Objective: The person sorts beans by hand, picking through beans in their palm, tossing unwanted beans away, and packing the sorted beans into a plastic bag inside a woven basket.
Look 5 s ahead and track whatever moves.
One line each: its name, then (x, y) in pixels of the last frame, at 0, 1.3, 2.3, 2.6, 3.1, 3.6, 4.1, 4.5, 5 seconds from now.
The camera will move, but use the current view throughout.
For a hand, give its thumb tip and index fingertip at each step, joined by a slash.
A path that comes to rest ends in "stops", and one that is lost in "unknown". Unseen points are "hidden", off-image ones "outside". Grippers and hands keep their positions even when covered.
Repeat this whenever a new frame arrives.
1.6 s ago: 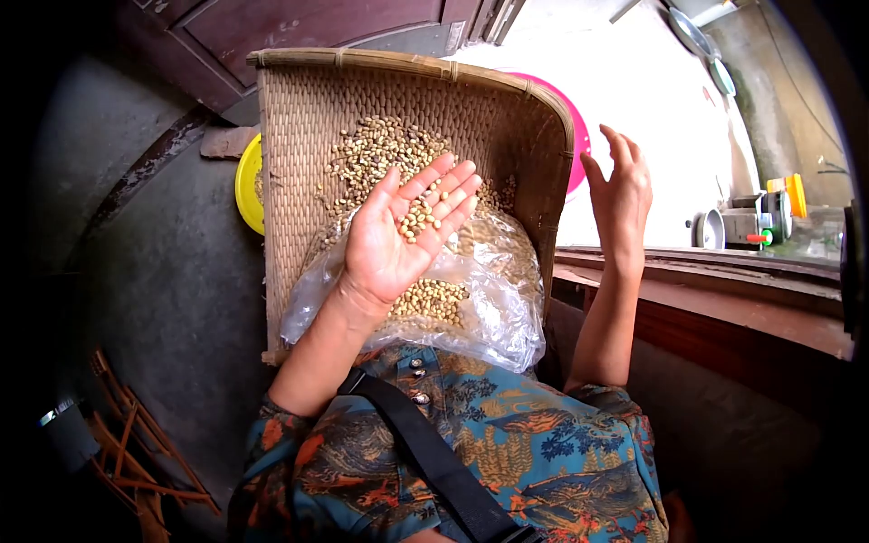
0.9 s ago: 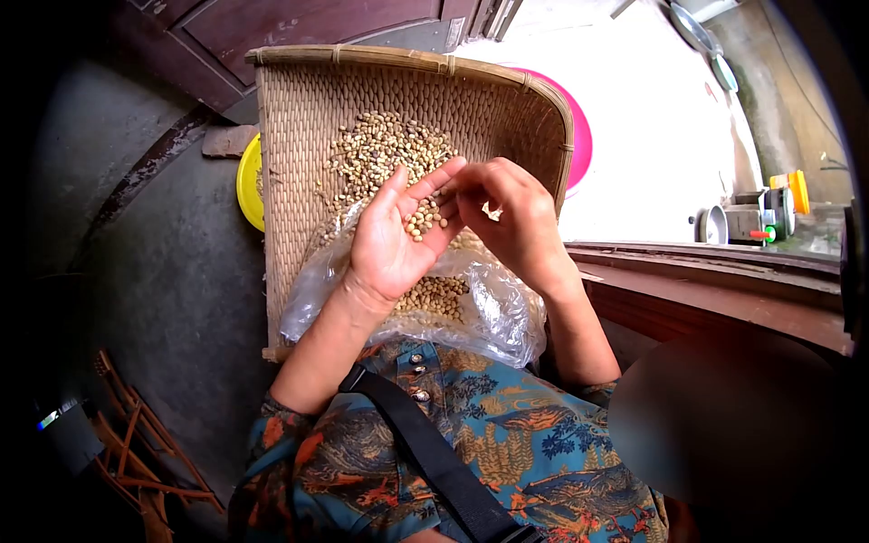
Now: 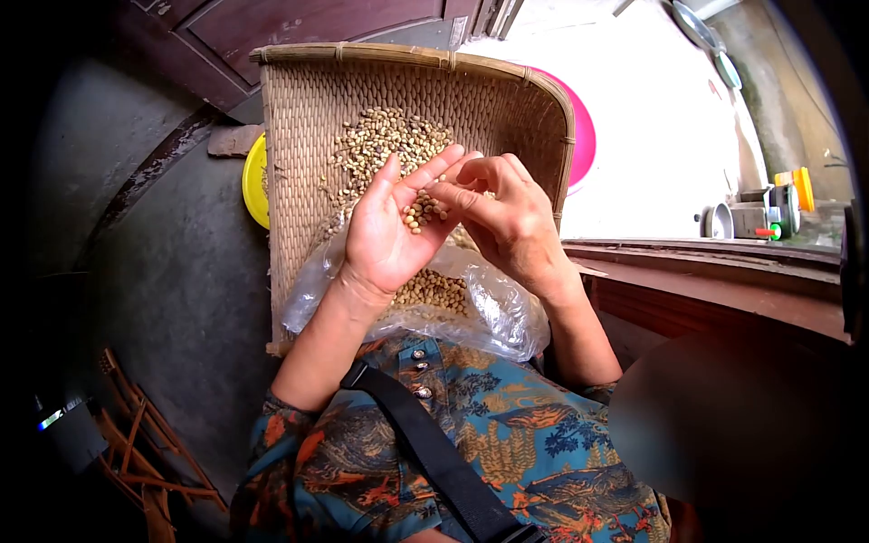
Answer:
left hand: (389, 154)/(459, 151) (399, 154)/(466, 158) (396, 142)/(465, 150) (394, 144)/(465, 147) (393, 144)/(464, 151) (391, 143)/(463, 148) (396, 145)/(467, 150) (399, 148)/(468, 152) (410, 155)/(478, 159)
right hand: (466, 214)/(438, 187) (465, 203)/(465, 187) (477, 198)/(471, 160) (468, 205)/(459, 164) (476, 200)/(466, 163) (467, 212)/(459, 175) (449, 218)/(450, 194) (457, 214)/(454, 195) (475, 209)/(479, 198)

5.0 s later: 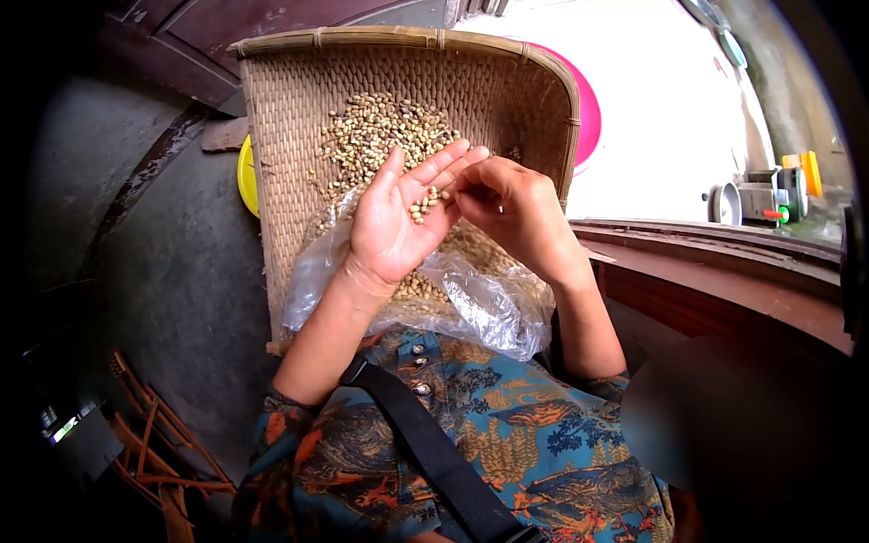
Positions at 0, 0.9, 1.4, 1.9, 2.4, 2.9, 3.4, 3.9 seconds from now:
handful of beans: (428, 202) (425, 200) (412, 193) (415, 207) (423, 199) (417, 199) (412, 204) (408, 201)
left hand: (395, 144)/(468, 144) (389, 141)/(463, 137) (368, 134)/(446, 124) (376, 140)/(455, 135) (389, 146)/(457, 145) (382, 147)/(450, 152) (379, 151)/(450, 153) (372, 149)/(440, 145)
right hand: (466, 199)/(469, 187) (516, 184)/(509, 166) (528, 169)/(530, 141) (440, 206)/(432, 184) (443, 177)/(435, 165) (519, 137)/(449, 139) (525, 156)/(456, 146) (527, 152)/(476, 123)

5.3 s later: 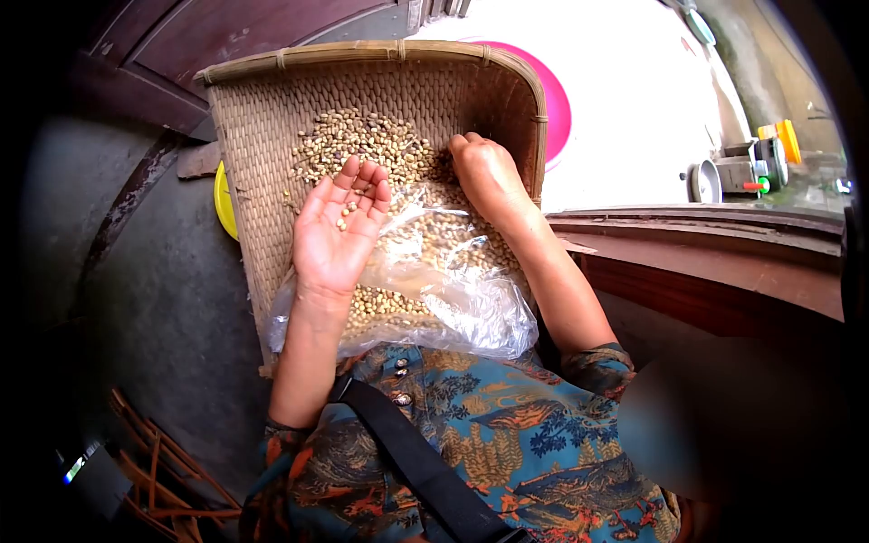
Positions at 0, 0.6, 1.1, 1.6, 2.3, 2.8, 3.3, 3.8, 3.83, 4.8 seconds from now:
clear plastic bag of beans: (414, 280) (414, 280) (414, 280) (414, 280) (414, 280) (414, 280) (414, 280) (414, 280) (414, 280) (446, 279)
handful of beans: (348, 213) (356, 216) (370, 215) (373, 228) hidden hidden (369, 197) hidden hidden hidden
left hand: (323, 178)/(353, 163) (336, 182)/(362, 166) (330, 169)/(393, 148) (325, 167)/(405, 147) (343, 178)/(404, 162) (355, 191)/(396, 179) (326, 160)/(386, 142) (406, 167)/(436, 160) (411, 174)/(440, 169) (504, 133)/(503, 129)
right hand: (465, 159)/(463, 154) (579, 133)/(579, 115) (447, 207)/(439, 191) (394, 242)/(391, 222) (377, 231)/(378, 218) (398, 232)/(393, 215) (534, 158)/(545, 131) (500, 218)/(502, 194) (494, 227)/(494, 204) (482, 250)/(478, 226)

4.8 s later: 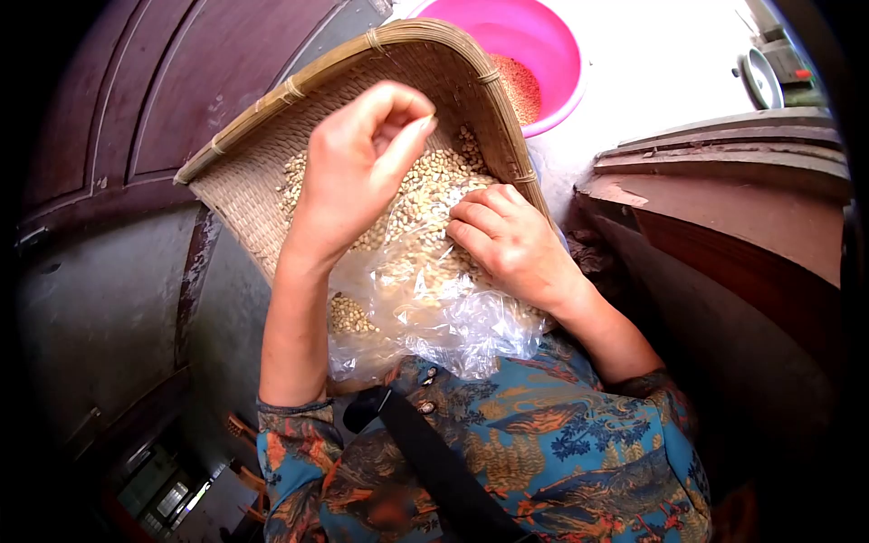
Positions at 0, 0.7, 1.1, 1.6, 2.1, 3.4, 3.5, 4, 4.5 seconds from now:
clear plastic bag of beans: (432, 296) (418, 296) (398, 293) (399, 293) (399, 293) (404, 285) (403, 286) (401, 285) (414, 274)
left hand: (425, 124)/(424, 119) (388, 188)/(403, 178) (291, 211)/(297, 189) (322, 233)/(321, 203) (338, 174)/(333, 161) (369, 345)/(367, 342) (377, 348)/(373, 345) (378, 345)/(378, 337) (362, 300)/(361, 277)
right hand: (473, 249)/(460, 225) (470, 249)/(456, 227) (467, 243)/(454, 223) (468, 243)/(448, 221) (468, 238)/(447, 220) (492, 219)/(488, 207) (493, 195)/(485, 186) (454, 166)/(456, 160) (435, 146)/(408, 169)

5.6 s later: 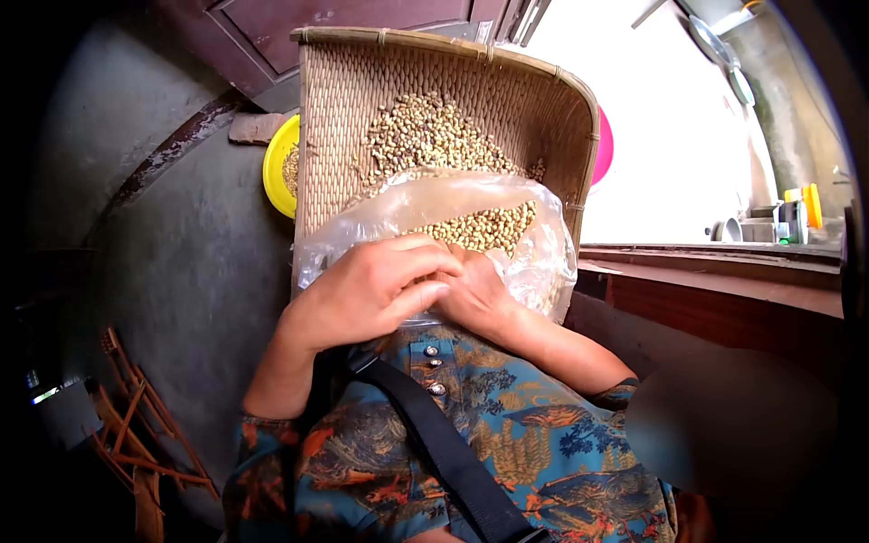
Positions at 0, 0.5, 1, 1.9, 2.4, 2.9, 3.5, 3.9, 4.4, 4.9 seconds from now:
clear plastic bag of beans: (455, 233) (450, 230) (441, 258) (470, 280) stops
handful of beans: hidden hidden hidden hidden hidden (438, 178) (441, 195) (453, 201) (468, 213) (477, 203)
left hand: (436, 295)/(457, 253) (449, 254)/(466, 244) (450, 314)/(480, 310) (463, 142)/(501, 149) (437, 154)/(471, 147) (414, 142)/(461, 133) (429, 151)/(476, 145) (445, 162)/(489, 153) (462, 176)/(499, 169) (472, 163)/(513, 162)
right hand: (421, 274)/(425, 265) (452, 281)/(453, 269) (512, 120)/(510, 157) (457, 146)/(447, 156) (443, 170)/(438, 164) (512, 132)/(505, 87) (475, 199)/(477, 171) (486, 201)/(488, 181) (500, 212)/(499, 194) (574, 176)/(575, 175)

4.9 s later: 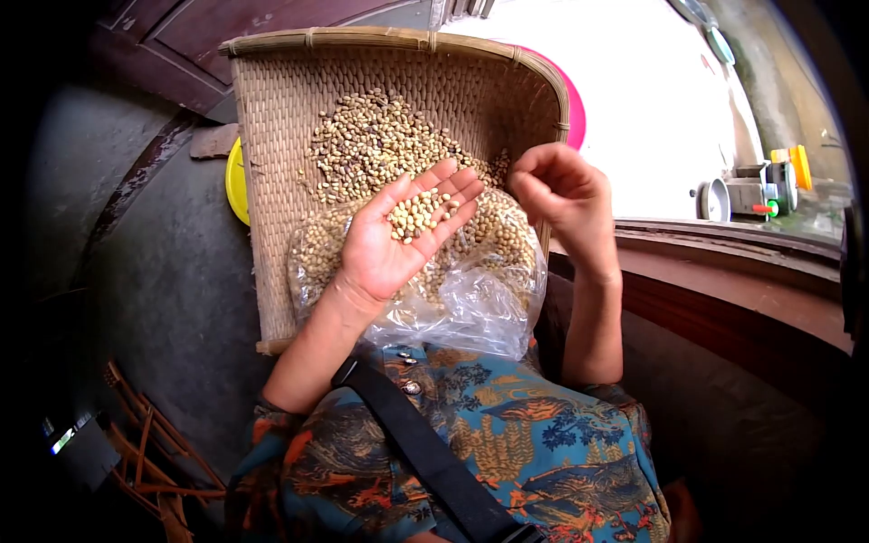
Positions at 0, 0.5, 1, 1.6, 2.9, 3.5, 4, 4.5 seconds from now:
handful of beans: (417, 214) (421, 205) (424, 211) (424, 207) (385, 206) (385, 202) (389, 209) (383, 211)
left hand: (406, 174)/(453, 163) (408, 166)/(456, 154) (414, 176)/(450, 161) (411, 173)/(447, 154) (363, 171)/(406, 149) (356, 161)/(412, 142) (358, 168)/(414, 150) (353, 170)/(399, 163)
right hand: (518, 175)/(519, 174) (491, 194)/(484, 176) (458, 197)/(461, 186) (463, 184)/(464, 172) (480, 163)/(479, 168) (508, 171)/(507, 154) (430, 180)/(431, 163) (414, 183)/(405, 171)

